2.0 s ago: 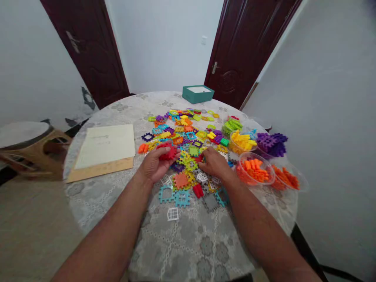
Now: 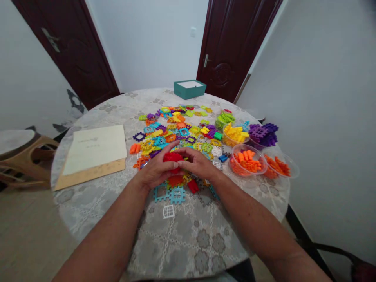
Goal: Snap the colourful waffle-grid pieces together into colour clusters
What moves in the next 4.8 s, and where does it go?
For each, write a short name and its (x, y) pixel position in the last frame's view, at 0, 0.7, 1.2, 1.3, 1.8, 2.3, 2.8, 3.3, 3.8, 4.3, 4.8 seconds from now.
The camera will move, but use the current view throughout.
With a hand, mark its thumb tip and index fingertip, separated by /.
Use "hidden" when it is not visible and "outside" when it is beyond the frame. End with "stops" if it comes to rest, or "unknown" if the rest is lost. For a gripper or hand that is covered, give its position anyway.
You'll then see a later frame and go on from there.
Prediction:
stack of red waffle pieces: (173, 159) (209, 113) (228, 102) (230, 100) (228, 110) stops
red ridged block: (193, 186) (193, 186) (193, 186) (193, 186) (193, 186) (193, 186) (193, 181) (193, 171) (196, 158) (204, 158) (188, 159)
left hand: (179, 165)/(179, 141) (179, 153)/(177, 152) (171, 154)/(171, 155) (171, 154)/(171, 155) (173, 153)/(173, 154) (186, 171)/(187, 160) (192, 184)/(192, 180) (194, 175)/(193, 170) (188, 165)/(189, 157) (158, 148)/(160, 146) (190, 160)/(188, 159)
right hand: (177, 164)/(174, 153) (208, 117)/(209, 111) unknown

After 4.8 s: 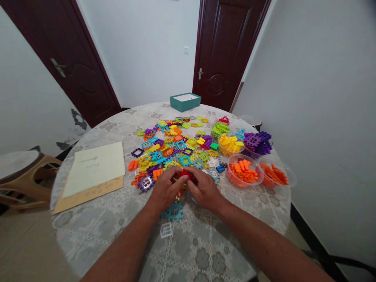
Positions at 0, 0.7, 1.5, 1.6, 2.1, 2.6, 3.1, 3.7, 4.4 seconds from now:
red ridged block: (185, 174) (165, 171) (164, 173) (164, 173) (162, 173) (162, 174) (159, 172) (161, 173) (162, 173)
small red waffle piece: hidden hidden (182, 153) (168, 160) hidden hidden hidden hidden hidden
yellow ridged block: hidden hidden (185, 144) (185, 144) (187, 144) (189, 144) (178, 158) (184, 157) (184, 157)
left hand: (186, 176)/(185, 174) (171, 170)/(170, 168) (163, 160)/(169, 164) (161, 159)/(169, 163) (156, 160)/(164, 162) (158, 162)/(166, 165) (155, 160)/(163, 163) (152, 159)/(164, 164) (153, 158)/(166, 164)
right hand: (188, 181)/(183, 169) (203, 150)/(206, 148) (183, 157)/(184, 157) (173, 166)/(173, 165) (188, 139)/(186, 136) (193, 143)/(196, 140) (176, 159)/(177, 153) (200, 144)/(203, 143) (202, 134)/(201, 131)

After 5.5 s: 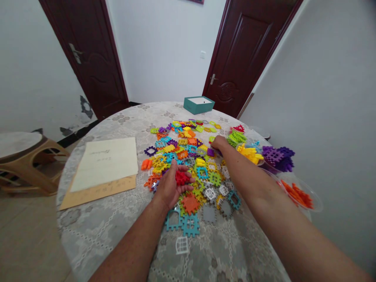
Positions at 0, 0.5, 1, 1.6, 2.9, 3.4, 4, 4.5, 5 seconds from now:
purple ridged block: (211, 152) (211, 152) (211, 152) (211, 152) (211, 152) (211, 152) (210, 153) (210, 162) (208, 163)
left hand: (174, 159)/(186, 169) (175, 161)/(186, 168) (176, 161)/(187, 169) (177, 160)/(187, 166) (185, 167)/(186, 168) (181, 169)/(186, 163) (182, 172)/(185, 160) (186, 175)/(185, 158) (186, 169)/(178, 151)

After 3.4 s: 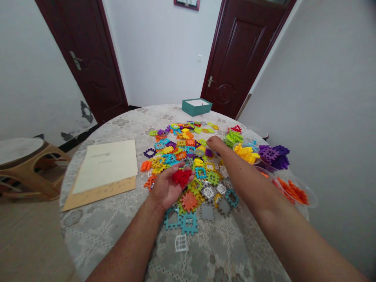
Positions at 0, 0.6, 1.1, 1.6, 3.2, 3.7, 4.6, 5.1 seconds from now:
purple ridged block: (209, 153) (208, 154) (208, 162) stops
left hand: (179, 169)/(184, 163) (180, 171)/(183, 160) (184, 175)/(183, 158) (184, 169)/(176, 152) (178, 168)/(177, 170) (174, 167)/(175, 169) (182, 172)/(184, 175) (181, 183)/(182, 187)
right hand: (208, 144)/(209, 144) (209, 158)/(209, 155) (209, 159)/(209, 157) (178, 170)/(176, 171) (233, 119)/(235, 120) (202, 140)/(199, 140) (202, 136)/(201, 134) (190, 116)/(193, 119)

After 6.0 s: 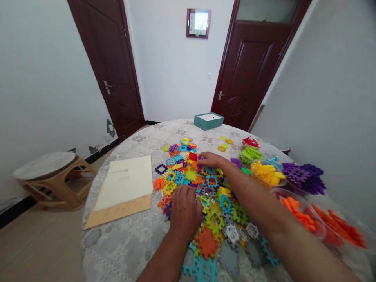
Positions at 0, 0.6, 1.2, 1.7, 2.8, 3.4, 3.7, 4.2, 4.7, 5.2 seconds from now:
pile of colourful waffle pieces: (203, 196) (204, 202) (203, 199) hidden (199, 206) (206, 213) (226, 225) (218, 208) (221, 207) (218, 201)
left hand: (196, 198)/(198, 193) (192, 193)/(195, 188) (200, 197)/(204, 193) (199, 203)/(203, 197) (198, 194)/(200, 196) (197, 192)/(198, 191) (220, 213)/(218, 199) outside/(207, 245) (220, 269)/(209, 230) (215, 261)/(209, 226)
right hand: (197, 163)/(198, 160) (202, 196)/(197, 193) (193, 142)/(193, 141) unknown

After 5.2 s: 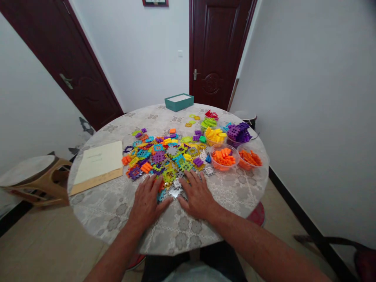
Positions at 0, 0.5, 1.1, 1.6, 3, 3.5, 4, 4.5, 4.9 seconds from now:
lime green waffle piece: hidden hidden (187, 168) (187, 168) (188, 169) (188, 166) (171, 160) (158, 155) (159, 156)
left hand: (169, 197)/(164, 178) (169, 195)/(163, 178) (169, 191)/(168, 177) (172, 179)/(171, 171) (168, 159)/(169, 157) (170, 161)/(171, 156) (166, 158)/(169, 155) (158, 156)/(156, 151) (158, 157)/(157, 151)
right hand: (180, 199)/(180, 180) (179, 198)/(179, 180) (200, 176)/(196, 172) (198, 176)/(195, 170) (190, 170)/(189, 165) (192, 165)/(191, 160) (175, 161)/(178, 156) (190, 153)/(187, 150) (188, 163)/(184, 162)

